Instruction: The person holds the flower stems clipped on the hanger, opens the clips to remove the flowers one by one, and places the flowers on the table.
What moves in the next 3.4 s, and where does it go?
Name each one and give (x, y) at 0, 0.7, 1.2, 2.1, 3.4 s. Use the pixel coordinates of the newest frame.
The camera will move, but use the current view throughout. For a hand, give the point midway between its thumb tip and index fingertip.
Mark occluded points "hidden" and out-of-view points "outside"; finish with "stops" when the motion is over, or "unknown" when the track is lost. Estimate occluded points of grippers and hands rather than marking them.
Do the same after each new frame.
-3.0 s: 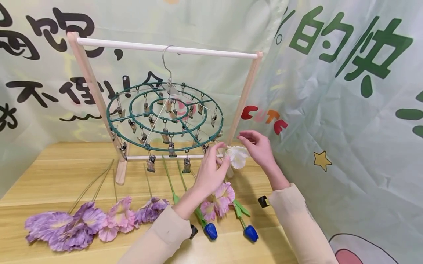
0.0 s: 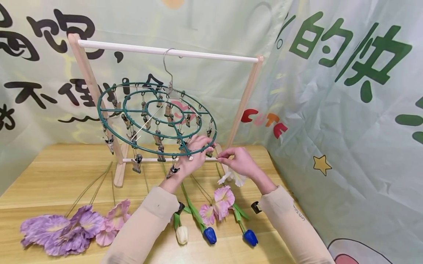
white artificial flower: (232, 177) (233, 179) (237, 181) (252, 190) (279, 215)
right hand: (221, 160) (221, 162) (222, 164) (243, 170) (273, 193)

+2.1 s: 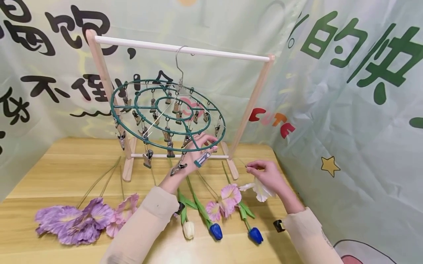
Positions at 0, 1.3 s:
white artificial flower: (259, 189) (285, 215)
right hand: (250, 169) (280, 193)

